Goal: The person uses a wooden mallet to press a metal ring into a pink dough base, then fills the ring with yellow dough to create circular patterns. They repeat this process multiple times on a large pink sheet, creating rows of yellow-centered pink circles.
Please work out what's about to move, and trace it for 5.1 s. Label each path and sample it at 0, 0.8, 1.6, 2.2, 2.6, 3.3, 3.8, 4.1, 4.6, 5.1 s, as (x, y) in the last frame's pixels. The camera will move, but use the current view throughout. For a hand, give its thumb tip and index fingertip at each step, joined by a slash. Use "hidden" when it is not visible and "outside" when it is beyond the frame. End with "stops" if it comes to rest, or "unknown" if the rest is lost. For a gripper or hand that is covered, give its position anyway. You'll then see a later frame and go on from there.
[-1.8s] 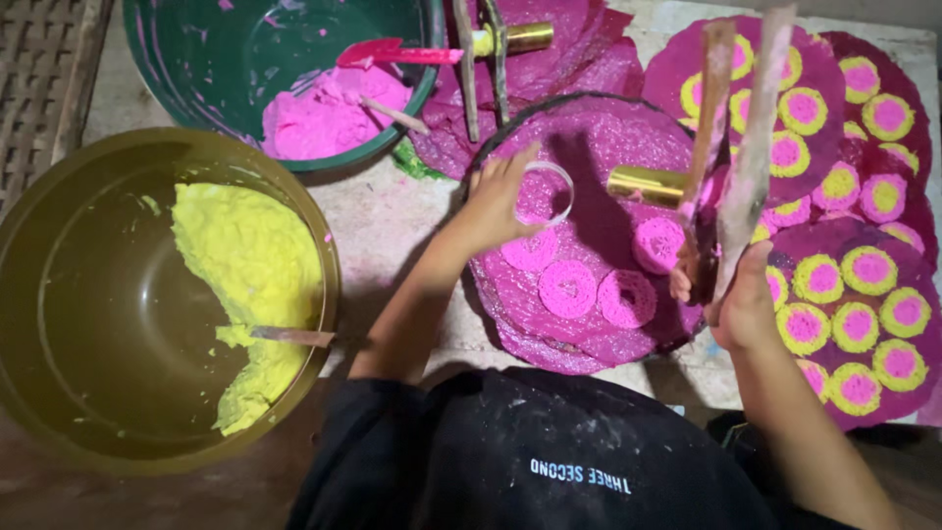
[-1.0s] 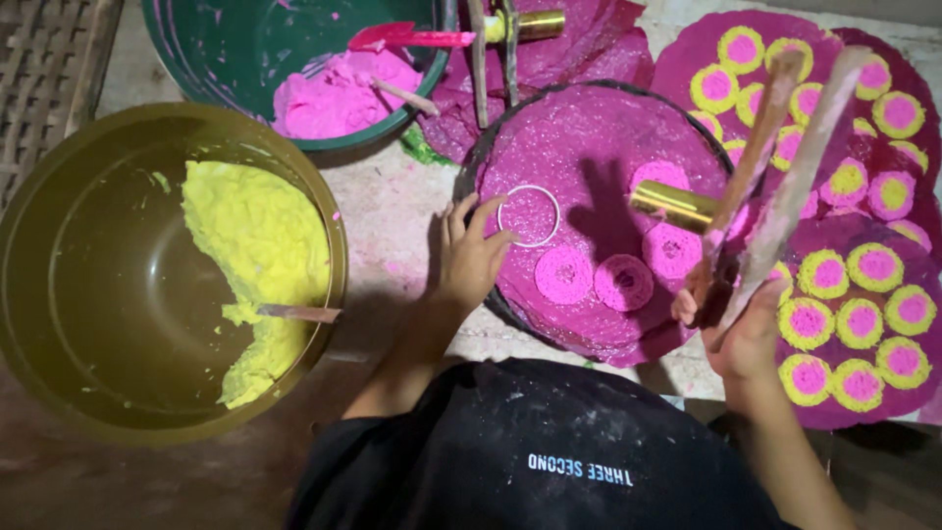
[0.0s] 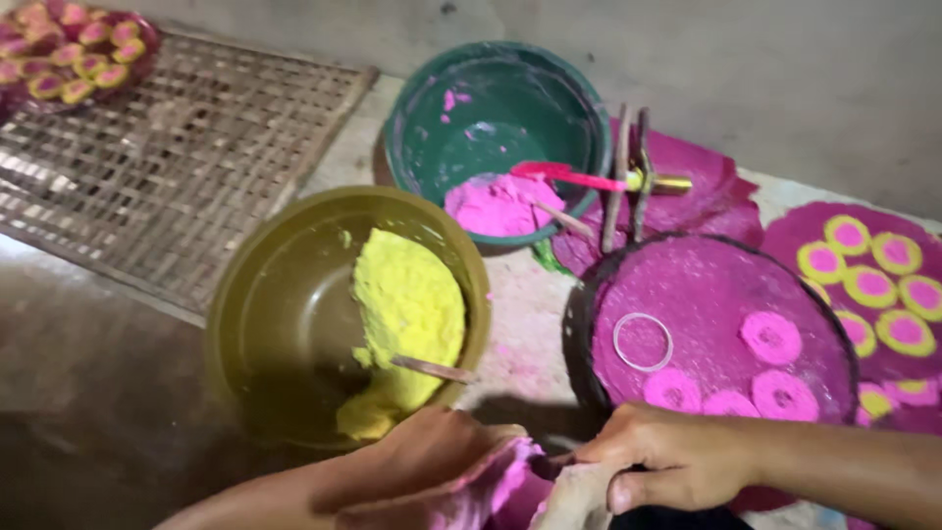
wooden dough press with brass nozzle: (523, 486) (401, 249) (397, 258) (414, 279) (393, 283) (366, 247) (360, 226) (315, 204) (566, 367) (662, 430)
flat wooden dough spatula: (564, 219) (537, 228) (525, 249) (483, 281) (450, 306) (399, 257) (417, 283) (503, 196) (537, 210) (537, 210)
left hand: (502, 485)/(496, 470) (409, 293)/(410, 288) (409, 304)/(414, 303) (417, 277)/(395, 231) (397, 295)/(393, 270) (377, 258)/(344, 213) (376, 239)/(314, 197) (345, 251)/(342, 239) (538, 412)/(535, 376) (665, 479)/(676, 455)
right hand: (636, 508)/(600, 507) (550, 231)/(559, 229) (556, 280)/(548, 252) (506, 302)/(490, 293) (537, 329)/(495, 296) (464, 311)/(432, 267) (444, 304)/(434, 275) (519, 247)/(510, 236) (615, 376)/(624, 301) (702, 481)/(749, 385)

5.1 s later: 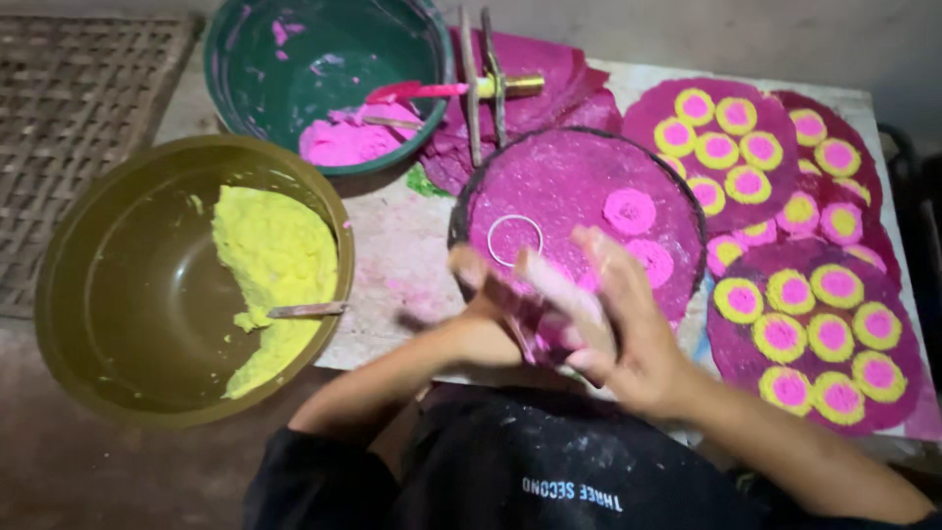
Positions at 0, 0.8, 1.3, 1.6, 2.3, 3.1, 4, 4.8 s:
wooden dough press with brass nozzle: (548, 314) (633, 239) (594, 219) (574, 207) (565, 202) (686, 196) (799, 274) (634, 206)
white ring mold: (515, 240) (515, 240) (515, 240) (515, 240) (515, 240) (515, 240) (607, 232) (608, 238)
left hand: (562, 358)/(570, 333) (545, 239)/(558, 201) (484, 163)/(495, 135) (462, 153)/(473, 139) (461, 138)/(479, 135) (538, 239)/(534, 177) (596, 268)/(617, 199) (522, 132)/(553, 149)
right hand: (583, 350)/(607, 247) (697, 296)/(633, 301) (676, 240)/(653, 278) (626, 214)/(618, 262) (605, 216)/(610, 252) (750, 216)/(707, 258) (862, 334)/(773, 316) (676, 222)/(689, 277)

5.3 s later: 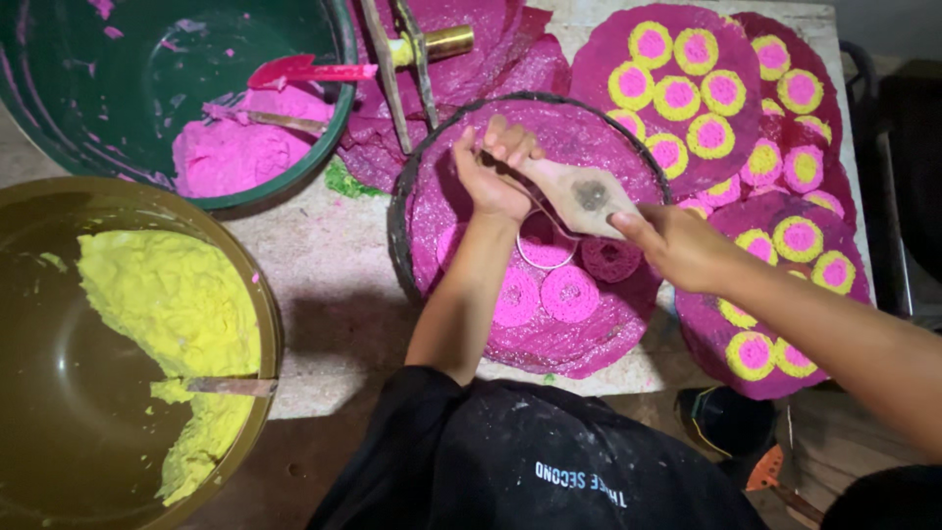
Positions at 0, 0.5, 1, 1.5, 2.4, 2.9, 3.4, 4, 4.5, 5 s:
wooden dough press with brass nozzle: (578, 203) (581, 214) (656, 187) (729, 233) outside (102, 341) outside outside outside (129, 228)
white ring mold: (546, 240) (546, 240) (551, 239) (500, 191) (464, 228) stops
flat wooden dough spatula: (283, 121) (283, 121) (283, 121) (283, 121) (283, 121) (261, 129) (241, 137) (221, 146) (245, 195) (235, 224)
left hand: (469, 127)/(488, 146) (480, 145)/(497, 165) (543, 268)/(542, 191) (512, 229)/(504, 130) outside/(313, 514) (130, 415)/(183, 384) outside (25, 136)/(25, 132) (42, 135)/(62, 148) (169, 241)/(136, 193)
right hand: (620, 215)/(633, 233) (623, 223)/(642, 262) (704, 227)/(662, 249) (736, 307)/(688, 305) outside (121, 186)/(36, 194) (292, 139)/(294, 127) (271, 151)/(269, 145) (304, 205)/(266, 192) (303, 211)/(293, 200)

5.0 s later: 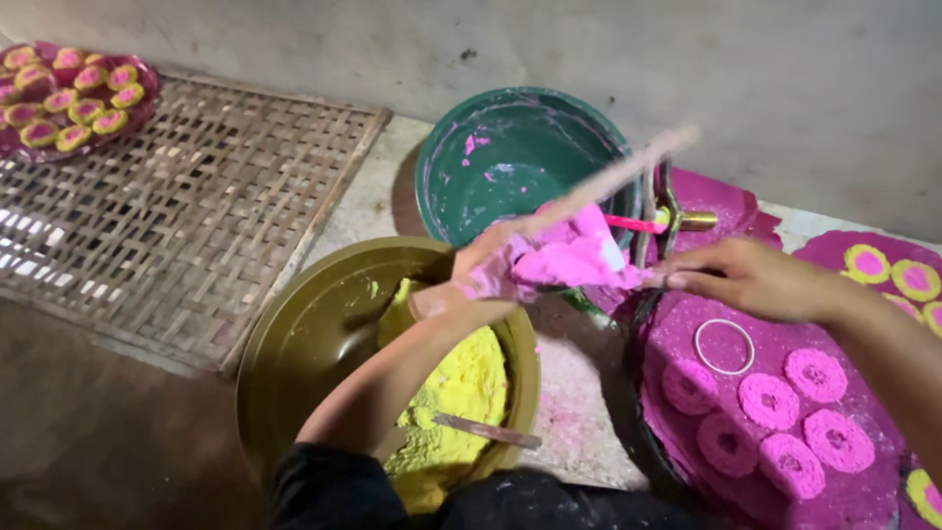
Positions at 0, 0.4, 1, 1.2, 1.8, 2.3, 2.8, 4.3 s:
wooden dough press with brass nozzle: (515, 258) (560, 330) (584, 370) (607, 382) (571, 318) (536, 296) (546, 302) outside
flat wooden dough spatula: (626, 277) (598, 366) (676, 431) (688, 429) (623, 371) (591, 359) hidden (643, 276)
round dark tray lined with pink sheet: (773, 405) (773, 405) (773, 405) (773, 405) (773, 405) (773, 405) (773, 405) (716, 374)
left hand: (534, 274)/(530, 238) (569, 341)/(571, 324) (579, 383)/(572, 372) (602, 394)/(604, 364) (568, 335)/(553, 305) (551, 312)/(529, 268) (556, 373)/(558, 359) (614, 312)/(620, 297)
right hand: (678, 284)/(655, 275) (644, 392)/(617, 363) (781, 481)/(758, 454) (748, 481)/(727, 453) (682, 432)/(665, 386) (639, 395)/(619, 361) (637, 286)/(609, 241) outside

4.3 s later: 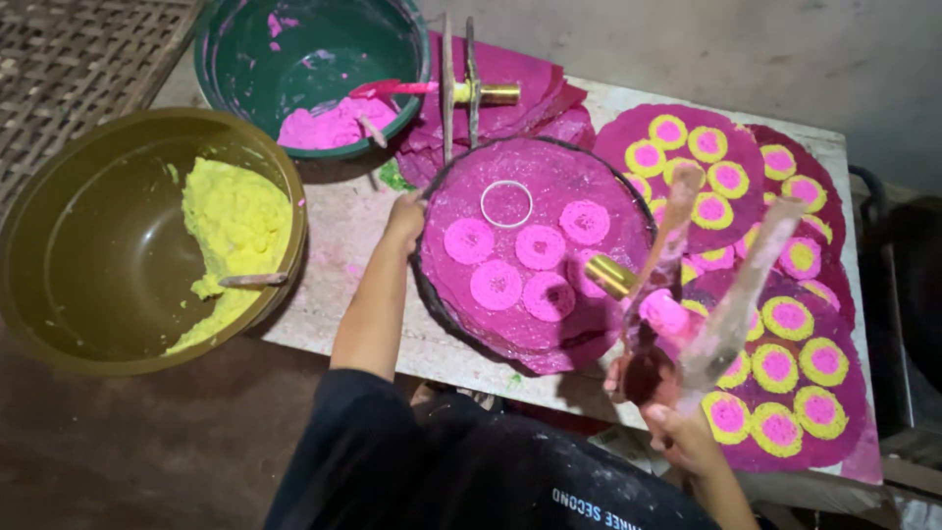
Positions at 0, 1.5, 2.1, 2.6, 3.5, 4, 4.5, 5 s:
wooden dough press with brass nozzle: (674, 317) (636, 308) (594, 276) (524, 296) (516, 248) (483, 244) (499, 238) (515, 275)
left hand: (427, 199)/(435, 186) (453, 303)/(448, 268) (447, 297)/(452, 265) (401, 195)/(456, 181) (416, 186)/(435, 156) (387, 172)/(401, 163) (418, 163)/(432, 158) (432, 187)/(467, 186)
right hand: (655, 408)/(627, 358) (593, 375)/(590, 339) (585, 364)/(571, 334) (586, 333)/(530, 358) (574, 258)/(569, 310) (524, 260)/(535, 311) (532, 252)/(546, 299) (568, 293)/(570, 352)

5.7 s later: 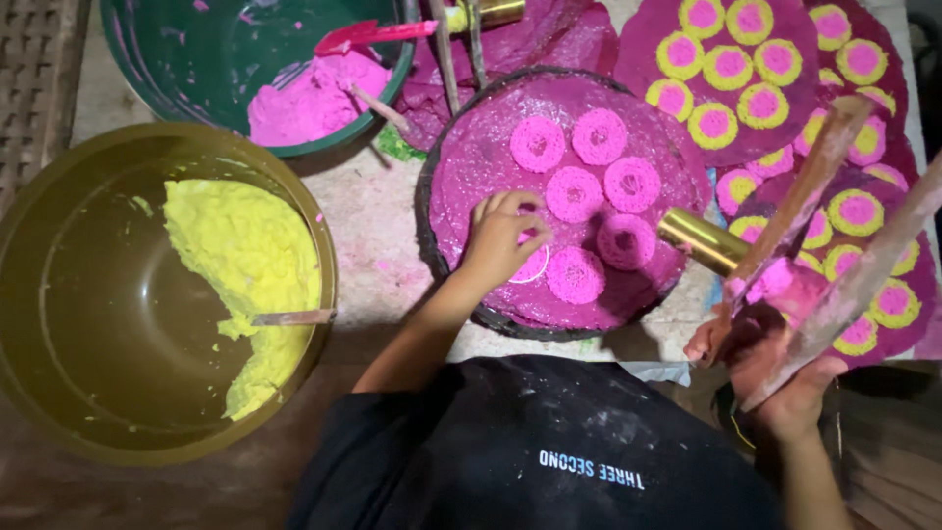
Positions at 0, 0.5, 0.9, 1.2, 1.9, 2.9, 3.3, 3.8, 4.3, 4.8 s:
wooden dough press with brass nozzle: (780, 287) (777, 291) (760, 282) (755, 275) (676, 245) (539, 211) (517, 206) (542, 187) (562, 173) (664, 218)
white ring mold: (521, 255) (521, 252) (518, 249) (503, 190) (515, 243) stops
left hand: (546, 238)/(541, 232) (524, 273)/(519, 213) (523, 283)/(510, 202) (507, 213)/(481, 140) (454, 278)/(409, 242) (415, 158)/(439, 166) (386, 138)/(416, 150) (417, 131)/(444, 140) (470, 190)/(469, 176) (532, 270)/(488, 197)
right hand: (853, 368)/(724, 294) (836, 371)/(718, 298) (823, 364)/(704, 301) (821, 365)/(705, 300) (738, 294)/(664, 317) (578, 218)/(615, 260) (551, 221)/(556, 223) (585, 203)/(599, 211) (606, 197)/(608, 210) (695, 277)/(638, 255)

